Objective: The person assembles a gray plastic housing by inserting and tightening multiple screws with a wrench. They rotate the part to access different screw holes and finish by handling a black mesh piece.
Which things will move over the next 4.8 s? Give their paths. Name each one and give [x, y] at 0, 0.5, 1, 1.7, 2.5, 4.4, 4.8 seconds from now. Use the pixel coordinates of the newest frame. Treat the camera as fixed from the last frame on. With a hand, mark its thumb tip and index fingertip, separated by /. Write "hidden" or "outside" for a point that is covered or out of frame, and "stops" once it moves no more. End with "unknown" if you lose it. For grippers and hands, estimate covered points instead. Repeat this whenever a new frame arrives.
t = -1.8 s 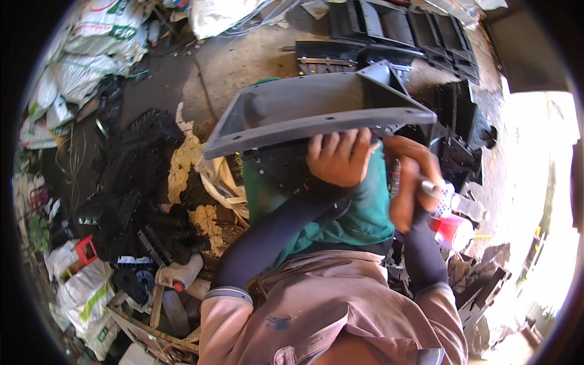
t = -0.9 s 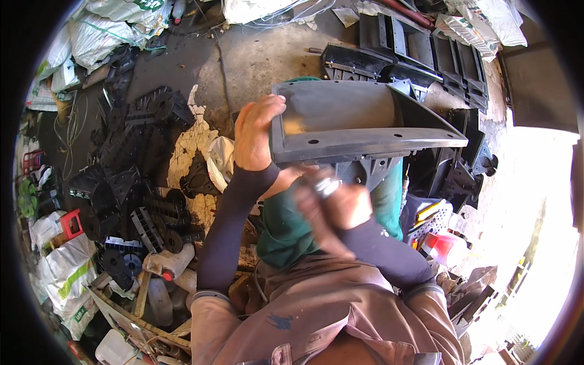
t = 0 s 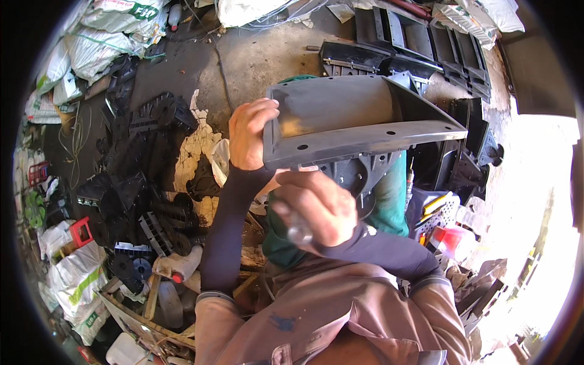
metal socket wrench: [297, 219] [322, 214] [301, 217] [359, 158] [340, 198] [352, 171] [353, 148]
left hand: [294, 141]/[277, 112] [303, 152]/[276, 113] [301, 150]/[278, 112] [302, 143]/[276, 113] [306, 149]/[277, 106] [314, 161]/[281, 110] [313, 155]/[280, 105]
right hand: [292, 200]/[291, 184] [303, 203]/[305, 186] [300, 187]/[304, 175] [365, 156]/[334, 150] [331, 192]/[317, 180] [341, 172]/[340, 166] [359, 154]/[353, 144]

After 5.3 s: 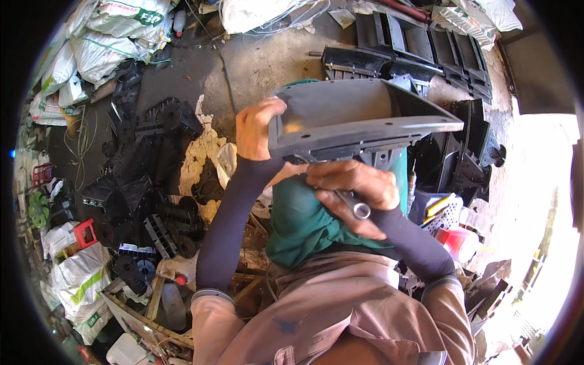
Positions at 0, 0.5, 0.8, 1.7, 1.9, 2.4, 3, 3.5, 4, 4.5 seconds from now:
metal socket wrench: [339, 190] [325, 198] [288, 211] [341, 194] [274, 210] [350, 153] [290, 189] [342, 155] [351, 157] [349, 152]
left hand: [315, 154]/[285, 109] [308, 142]/[284, 109] [308, 148]/[281, 107] [310, 151]/[283, 109] [301, 142]/[279, 105] [317, 157]/[284, 104] [307, 139]/[283, 105] [317, 159]/[285, 108] [316, 160]/[285, 108] [319, 155]/[285, 108]
right hand: [320, 194]/[320, 188] [299, 208]/[308, 180] [275, 197]/[291, 182] [329, 259]/[319, 225] [234, 251]/[273, 215] [403, 147]/[385, 173] [280, 204]/[292, 208] [386, 147]/[375, 177] [407, 144]/[393, 178] [395, 132]/[376, 163]

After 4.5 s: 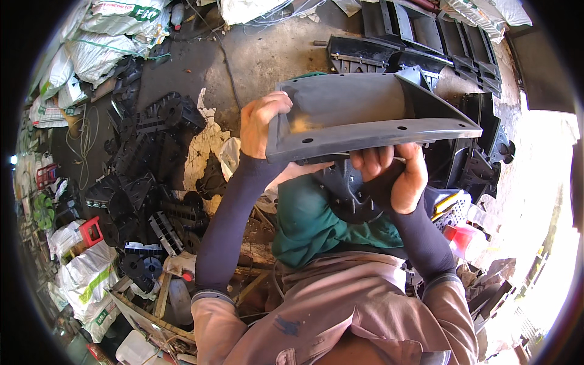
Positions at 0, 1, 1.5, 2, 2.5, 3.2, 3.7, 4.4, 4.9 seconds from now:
gray plastic horn housing: [360, 134] [364, 135] [358, 132] [364, 133] [365, 132] [364, 128] [363, 128] [362, 127] [369, 124]
metal socket wrench: [360, 157] [320, 190] [418, 191] [416, 158] [415, 153] [415, 175] [416, 155] [418, 146] [417, 170]
left hand: [327, 155]/[290, 108] [314, 135]/[290, 106] [324, 159]/[280, 104] [365, 154]/[350, 136] [365, 156]/[349, 140] [361, 149]/[349, 135] [363, 151]/[348, 136] [363, 152]/[346, 137] [361, 148]/[342, 129]
right hand: [410, 136]/[389, 169] [306, 208]/[312, 227] [444, 229]/[426, 232] [453, 163]/[436, 185] [471, 143]/[452, 173] [414, 180]/[403, 195] [453, 152]/[439, 177] [464, 138]/[450, 164] [412, 178]/[402, 192]

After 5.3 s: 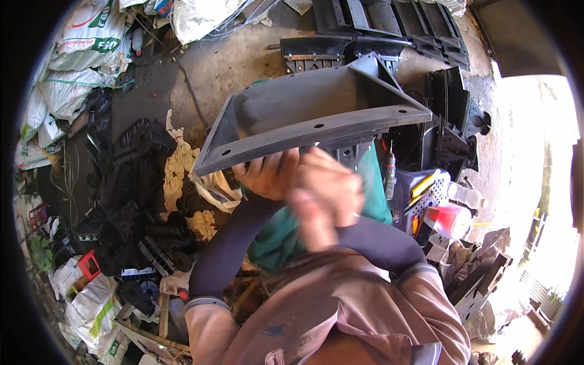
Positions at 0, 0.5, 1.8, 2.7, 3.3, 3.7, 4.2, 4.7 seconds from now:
gray plastic horn housing: [308, 130] [309, 127] [317, 122] [315, 126] stops
metal socket wrench: [359, 154] [362, 142] [417, 133] [401, 159] [411, 131] [402, 162] [417, 142] [413, 134]
left hand: [310, 146]/[291, 133] [313, 151]/[295, 137] [370, 141]/[355, 126] [361, 137]/[355, 125] [368, 140]/[355, 124] stops
right hand: [296, 188]/[304, 195] [407, 123]/[398, 155] [456, 116]/[447, 144] [411, 153]/[405, 172] [450, 112]/[444, 136] [412, 158]/[392, 169] [452, 130]/[439, 155] [459, 119]/[451, 143]

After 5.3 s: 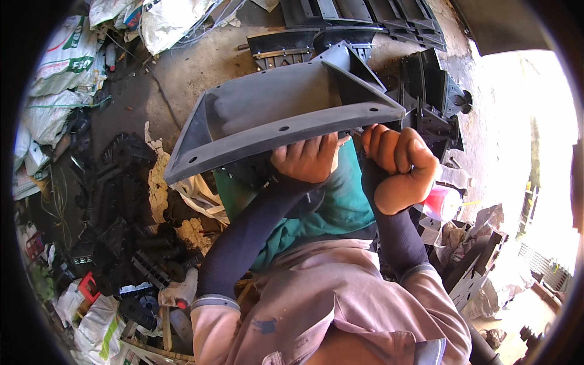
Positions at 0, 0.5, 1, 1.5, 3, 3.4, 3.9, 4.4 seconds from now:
gray plastic horn housing: [287, 128] [273, 127] [266, 106] [270, 123] stops
metal socket wrench: [383, 143] [438, 129] [336, 129] [389, 136] [297, 179] [288, 188] [313, 164] [333, 140]
left hand: [340, 132]/[328, 123] [338, 135]/[319, 122] [151, 162]/[179, 123] [191, 173]/[175, 166] [274, 147]/[252, 138] [272, 146]/[252, 137] [272, 148]/[251, 137] [270, 150]/[252, 138]
right hand: [417, 145]/[404, 167] [493, 135]/[458, 149] [314, 130]/[315, 101] [412, 130]/[376, 131] [278, 167]/[278, 156] [273, 171]/[274, 161] [295, 159]/[291, 155] [318, 138]/[306, 146]

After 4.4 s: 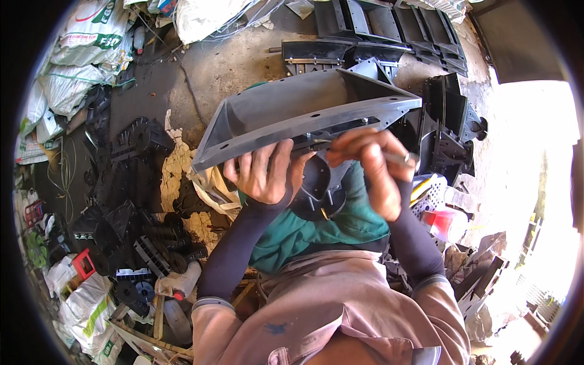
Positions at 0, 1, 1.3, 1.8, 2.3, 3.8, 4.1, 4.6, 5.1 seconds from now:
metal socket wrench: [370, 151] [359, 140] [365, 144] [361, 135] [360, 134] [421, 124] [406, 118] stops
left hand: [302, 153]/[287, 139] [306, 156]/[289, 142] [304, 150]/[288, 138] [306, 148]/[288, 138] [306, 148]/[289, 135] [345, 150]/[319, 133] [362, 135]/[343, 120] stops
right hand: [357, 147]/[342, 154] [365, 124]/[344, 138] [374, 137]/[345, 144] [375, 122]/[346, 136] [364, 126]/[344, 144] [455, 119]/[433, 118] [428, 112]/[415, 113] [430, 108]/[412, 115] [423, 110]/[402, 119]

